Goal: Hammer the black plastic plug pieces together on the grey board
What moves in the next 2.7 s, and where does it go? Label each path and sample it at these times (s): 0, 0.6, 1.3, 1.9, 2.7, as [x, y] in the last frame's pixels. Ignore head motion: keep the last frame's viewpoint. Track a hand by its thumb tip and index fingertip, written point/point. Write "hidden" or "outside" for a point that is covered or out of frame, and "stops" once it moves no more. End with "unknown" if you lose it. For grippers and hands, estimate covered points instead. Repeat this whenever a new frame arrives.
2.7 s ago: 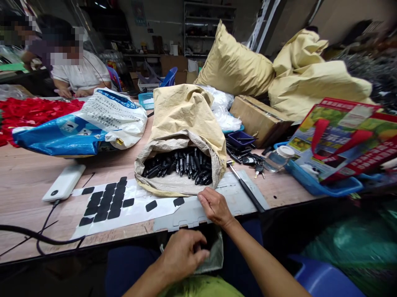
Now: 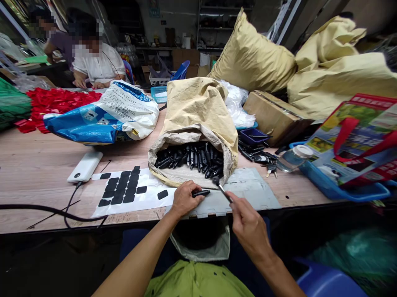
small hammer with black handle: [232, 203] [262, 188] stops
left hand: [201, 195]/[201, 192] [198, 186]/[195, 196] [204, 198]/[201, 192] [204, 192]/[201, 191] [202, 192]/[200, 191]
right hand: [235, 205]/[227, 191] [250, 182]/[248, 173] [203, 193]/[202, 190] [203, 193]/[202, 191] [201, 197]/[204, 194]

